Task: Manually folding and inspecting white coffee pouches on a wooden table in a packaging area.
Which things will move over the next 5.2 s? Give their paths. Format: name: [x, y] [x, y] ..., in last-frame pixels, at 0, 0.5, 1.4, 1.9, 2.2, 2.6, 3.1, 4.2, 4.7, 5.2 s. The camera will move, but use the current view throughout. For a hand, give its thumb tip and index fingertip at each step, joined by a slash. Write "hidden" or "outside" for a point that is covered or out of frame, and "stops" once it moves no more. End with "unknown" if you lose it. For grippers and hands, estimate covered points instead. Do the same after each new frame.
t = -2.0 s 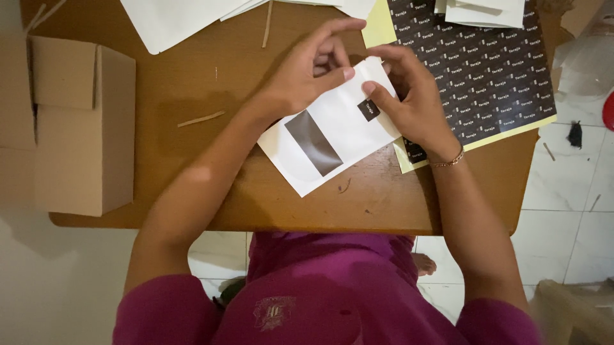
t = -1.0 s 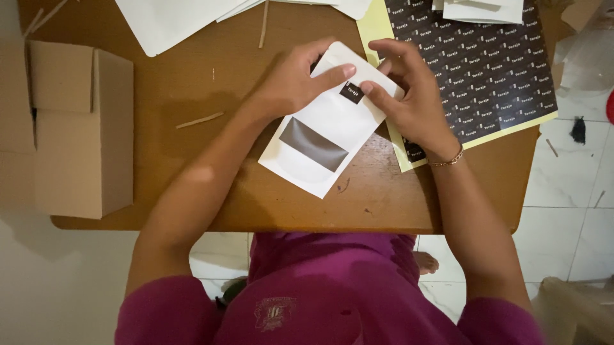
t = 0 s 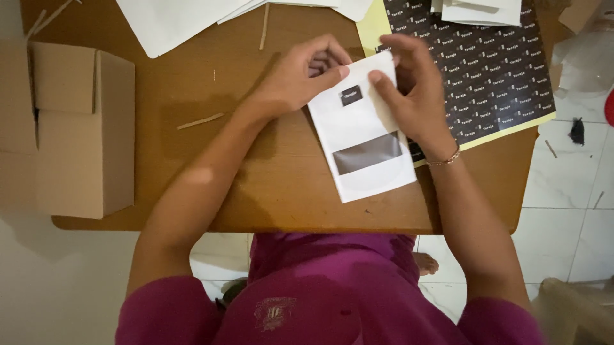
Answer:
white coffee pouch with window and black label: [361, 127] [340, 131] [358, 130] [360, 126] [367, 116] [362, 124] [359, 125] [357, 123] [355, 118] [357, 98]
left hand: [346, 71]/[345, 70] [351, 77]/[356, 55] [346, 89]/[361, 56] [344, 86]/[359, 56] [346, 76]/[348, 69] [353, 76]/[341, 77] [357, 70]/[347, 75] [350, 70]/[349, 66] [340, 66]/[337, 62] [328, 31]/[326, 33]
right hand: [371, 72]/[384, 41] [368, 77]/[379, 87] [376, 68]/[379, 74] [368, 75]/[368, 77] [386, 60]/[386, 69] [372, 68]/[379, 74] [375, 68]/[376, 77] [379, 63]/[379, 73] [369, 58]/[371, 62] [392, 45]/[389, 47]

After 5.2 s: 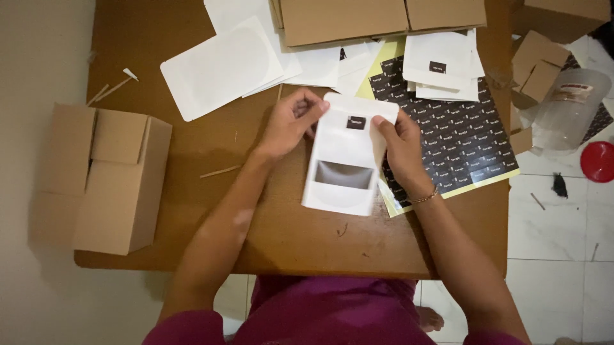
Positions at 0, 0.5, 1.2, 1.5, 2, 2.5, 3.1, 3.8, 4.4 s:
white coffee pouch with window and black label: [349, 154] [334, 163] [332, 167] [325, 183] [322, 150] [321, 155] [319, 147] [323, 172] [332, 178]
left hand: [326, 105]/[324, 106] [327, 110]/[324, 113] [335, 134]/[338, 131] [337, 146]/[337, 150] [315, 107]/[316, 113] [326, 112]/[323, 115] [311, 95]/[309, 99] [335, 121]/[337, 126] [346, 140]/[347, 131]
right hand: [375, 115]/[374, 116] [359, 134]/[363, 137] [359, 141]/[363, 143] [357, 140]/[357, 139] [357, 138]/[362, 142] [358, 138]/[363, 143] [362, 133]/[364, 137] [354, 145]/[358, 148] [356, 142]/[361, 144]

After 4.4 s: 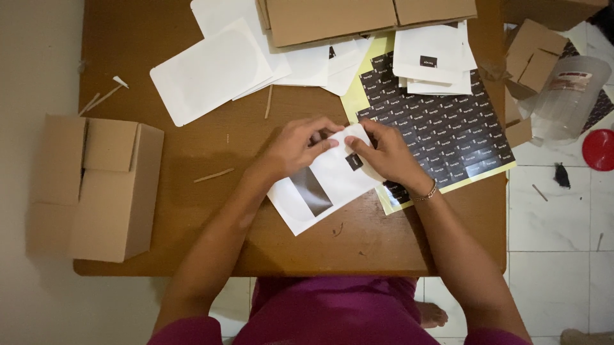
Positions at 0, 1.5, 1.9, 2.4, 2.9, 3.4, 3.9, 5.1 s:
white coffee pouch with window and black label: [325, 178] [349, 171] [339, 178] [339, 185] [335, 167] [324, 165] [313, 151] [321, 171]
left hand: [338, 140]/[338, 131] [329, 136]/[328, 131] [326, 142]/[323, 142] [327, 144]/[328, 142] [314, 128]/[311, 129] [326, 118]/[321, 126] [295, 97]/[297, 106] [325, 127]/[321, 119]
right hand: [348, 141]/[354, 143] [354, 126]/[360, 128] [354, 128]/[351, 138] [344, 137]/[351, 143] [364, 119]/[362, 130] [350, 136]/[360, 151] [354, 129]/[354, 131] [345, 137]/[350, 142]

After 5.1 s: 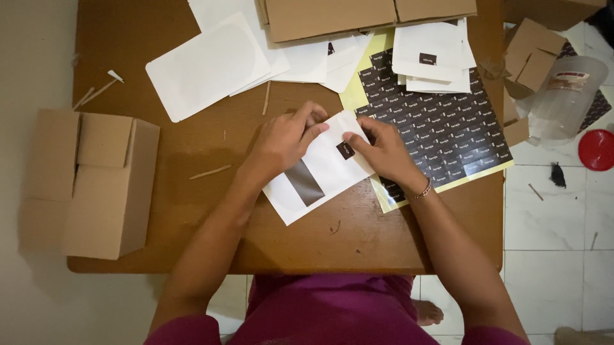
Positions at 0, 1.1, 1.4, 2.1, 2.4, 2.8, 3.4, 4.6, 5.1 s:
white coffee pouch with window and black label: [319, 169] [297, 145] [302, 167] [297, 153] [296, 150] [301, 134] [317, 169] [329, 183] [309, 134]
left hand: [322, 124]/[319, 116] [312, 110]/[314, 101] [322, 121]/[318, 120] [304, 96]/[300, 98] [296, 91]/[294, 92] [349, 134]/[332, 93] [327, 119]/[320, 113] [333, 133]/[331, 126] [276, 79]/[272, 80]
right hand: [343, 134]/[348, 139] [343, 143]/[349, 147] [342, 147]/[345, 147] [341, 138]/[345, 143] [342, 138]/[345, 141] [346, 128]/[349, 134] [348, 128]/[351, 132] [343, 136]/[347, 140] [336, 148]/[337, 128]

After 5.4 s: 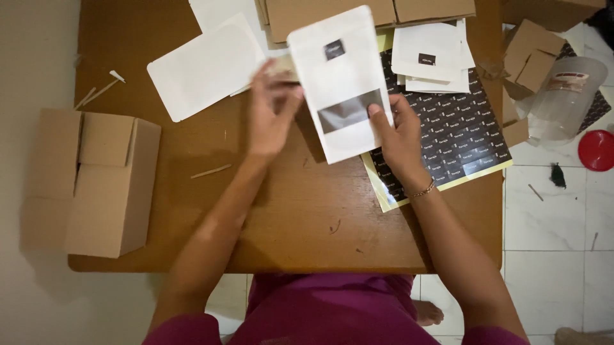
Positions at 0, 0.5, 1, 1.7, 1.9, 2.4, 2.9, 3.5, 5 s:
left hand: [300, 90]/[273, 60] [329, 113]/[325, 103] [333, 123]/[325, 107] [335, 129]/[324, 111] [320, 111]/[324, 107] [342, 143]/[327, 107] [322, 111]/[319, 97] [328, 116]/[322, 100] [320, 113]/[321, 102]
right hand: [372, 107]/[372, 108] [335, 140]/[351, 113] [365, 114]/[356, 120] [362, 115]/[355, 122] [366, 115]/[355, 120] [360, 116]/[356, 121] [333, 140]/[354, 105] [333, 141]/[350, 104] [337, 137]/[352, 110]

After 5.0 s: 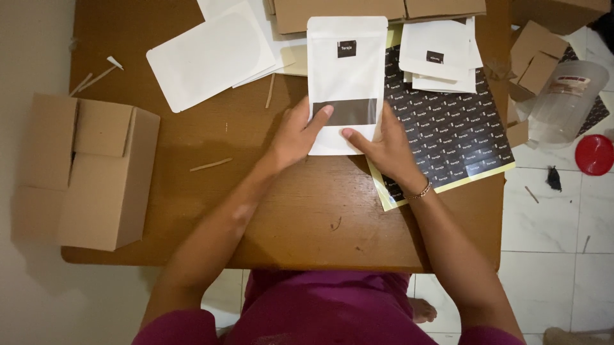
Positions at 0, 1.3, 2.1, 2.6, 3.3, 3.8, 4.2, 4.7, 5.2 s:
white coffee pouch with window and black label: [345, 86] [348, 85] [349, 84] [347, 84] [347, 85] [328, 76] [355, 76] [353, 73] [359, 81]
left hand: [325, 107]/[327, 96] [337, 117]/[331, 103] [341, 131]/[335, 113] [314, 103]/[325, 108] [321, 108]/[326, 104] [297, 95]/[310, 99] [347, 129]/[351, 97] [342, 114]/[302, 62] [345, 127]/[333, 104]
right hand: [342, 132]/[358, 105] [350, 121]/[357, 104] [347, 124]/[363, 99] [342, 128]/[361, 101] [346, 129]/[359, 103] [351, 124]/[367, 96] [369, 119]/[345, 104] [357, 125]/[361, 108] [363, 114]/[369, 127]

